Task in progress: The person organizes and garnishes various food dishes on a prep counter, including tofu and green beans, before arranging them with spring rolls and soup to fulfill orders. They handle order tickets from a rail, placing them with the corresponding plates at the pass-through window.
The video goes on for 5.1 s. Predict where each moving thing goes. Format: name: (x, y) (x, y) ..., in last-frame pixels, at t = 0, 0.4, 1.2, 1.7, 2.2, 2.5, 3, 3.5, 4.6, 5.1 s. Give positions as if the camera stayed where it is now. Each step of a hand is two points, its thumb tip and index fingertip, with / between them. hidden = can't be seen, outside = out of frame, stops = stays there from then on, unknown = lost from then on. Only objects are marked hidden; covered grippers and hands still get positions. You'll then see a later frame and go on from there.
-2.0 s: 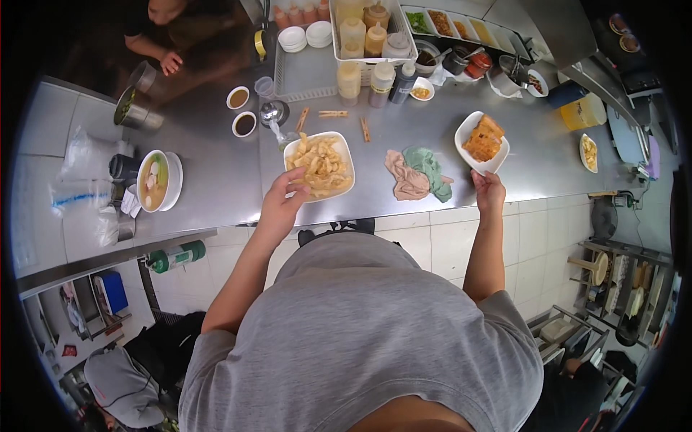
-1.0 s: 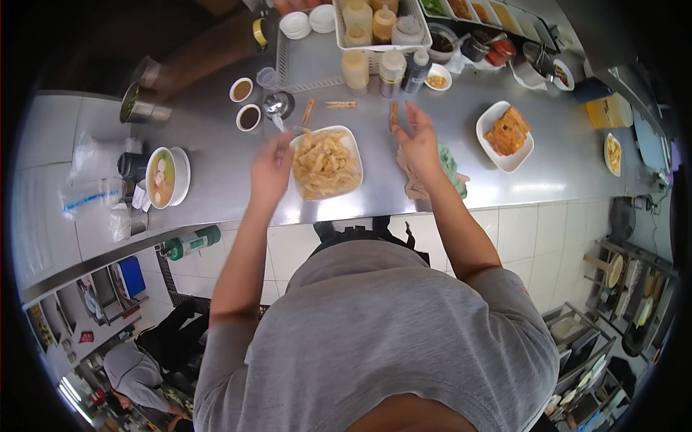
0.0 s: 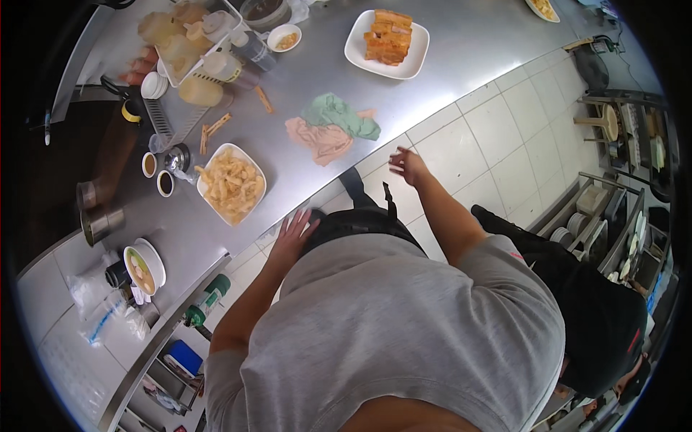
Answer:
rail of wooden clothespins: hidden (377, 180) (405, 188) (415, 184) (420, 188) (426, 192) (430, 199) (418, 180) hidden hidden
left hand: (303, 236)/(307, 218) (310, 209)/(313, 189) (307, 216)/(308, 199) (307, 216)/(308, 197) (304, 216)/(306, 199) (302, 214)/(304, 196) (302, 214)/(304, 196) (302, 213)/(302, 194) (319, 200)/(300, 181) (346, 257)/(339, 246)
right hand: (396, 159)/(398, 148) (404, 150)/(406, 126) (420, 142)/(418, 120) (429, 148)/(427, 123) (436, 132)/(401, 120) (443, 141)/(408, 128) (442, 145)/(412, 136) (404, 250)/(402, 251) (441, 108)/(431, 109) (444, 190)/(440, 192)

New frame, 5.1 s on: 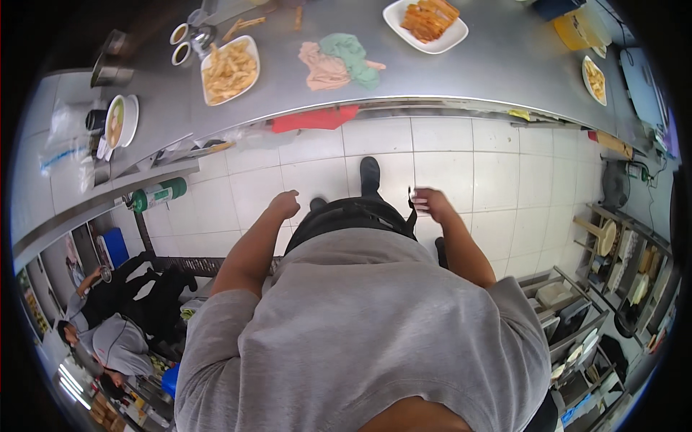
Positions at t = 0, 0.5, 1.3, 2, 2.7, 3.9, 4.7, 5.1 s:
pink and green cloths: (338, 62) (338, 62) (338, 62) (232, 22) (146, 95) (144, 166) (117, 153) (147, 139)
white bowl of soup: (119, 122) (119, 122) (119, 122) (119, 122) (126, 121) (134, 119) (123, 126) (119, 126)
left hand: (295, 206)/(295, 193) (290, 228)/(290, 219) (269, 231)/(267, 224) (158, 178)/(158, 172) (117, 133)/(118, 125) (136, 170)/(136, 166) (116, 150)/(122, 143) (138, 134)/(150, 126)
right hand: (417, 189)/(412, 190) outside outside (245, 4)/(245, 8) (127, 93)/(129, 93) (149, 148)/(150, 147) (138, 99)/(147, 105) (135, 93)/(148, 84)

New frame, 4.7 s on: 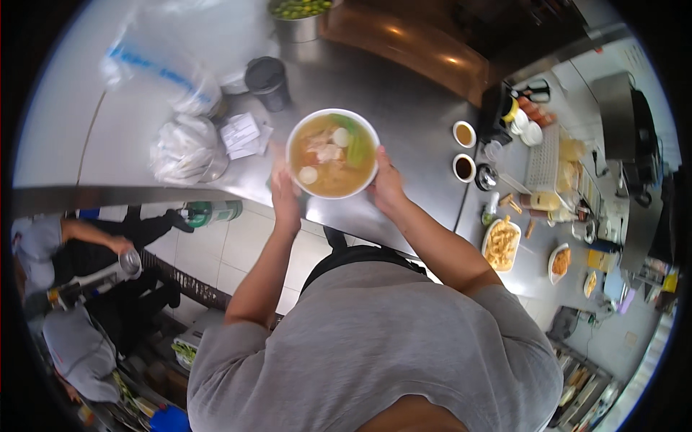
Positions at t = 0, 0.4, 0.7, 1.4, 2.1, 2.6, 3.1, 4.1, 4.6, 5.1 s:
pink and green cloths: (279, 173) (389, 229) (432, 237) stops
metal garnish spoon: hidden hidden hidden hidden hidden hidden (568, 215) (580, 208) (585, 205) (554, 183)
wooden clothespin: (505, 200) (505, 200) (505, 200) (505, 200) hidden hidden (491, 192) (507, 202) stops
left hand: (288, 171)/(288, 159) (392, 217)/(397, 211) (447, 232)/(438, 219) (437, 243)/(429, 223) (504, 204)/(504, 198) (497, 190)/(493, 185) (488, 196)/(487, 180) (481, 229)/(477, 214) (491, 239)/(491, 229) (438, 249)/(438, 238)
right hand: (384, 146)/(367, 153) (443, 180)/(436, 169) (579, 225)/(579, 216) (578, 176)/(575, 173) (563, 171)/(561, 171) (574, 180)/(573, 177) (566, 225)/(563, 219) (572, 169)/(569, 169) (592, 216)/(593, 214) (566, 212)/(571, 206)

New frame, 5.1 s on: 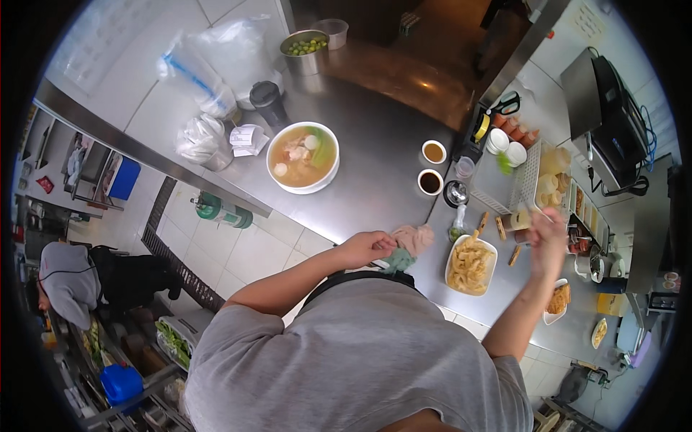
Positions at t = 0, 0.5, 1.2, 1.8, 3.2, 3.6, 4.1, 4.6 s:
metal garnish spoon: (517, 184) (326, 154) (583, 230) (574, 202) hidden (577, 225) (586, 248) (575, 269)
left hand: (389, 254)/(393, 245) (322, 230)/(326, 228) (424, 245)/(426, 239) (426, 259)/(422, 255) (427, 263)/(426, 256) (434, 260)/(432, 255) (478, 260)/(474, 255) (478, 292)/(478, 285)
right hand: (536, 215)/(543, 209) (345, 168)/(346, 162) (588, 241)/(590, 243) (565, 212)/(566, 215) (577, 217)/(579, 218) (578, 226)/(581, 230) (581, 259)/(584, 259) (573, 291)/(577, 298)

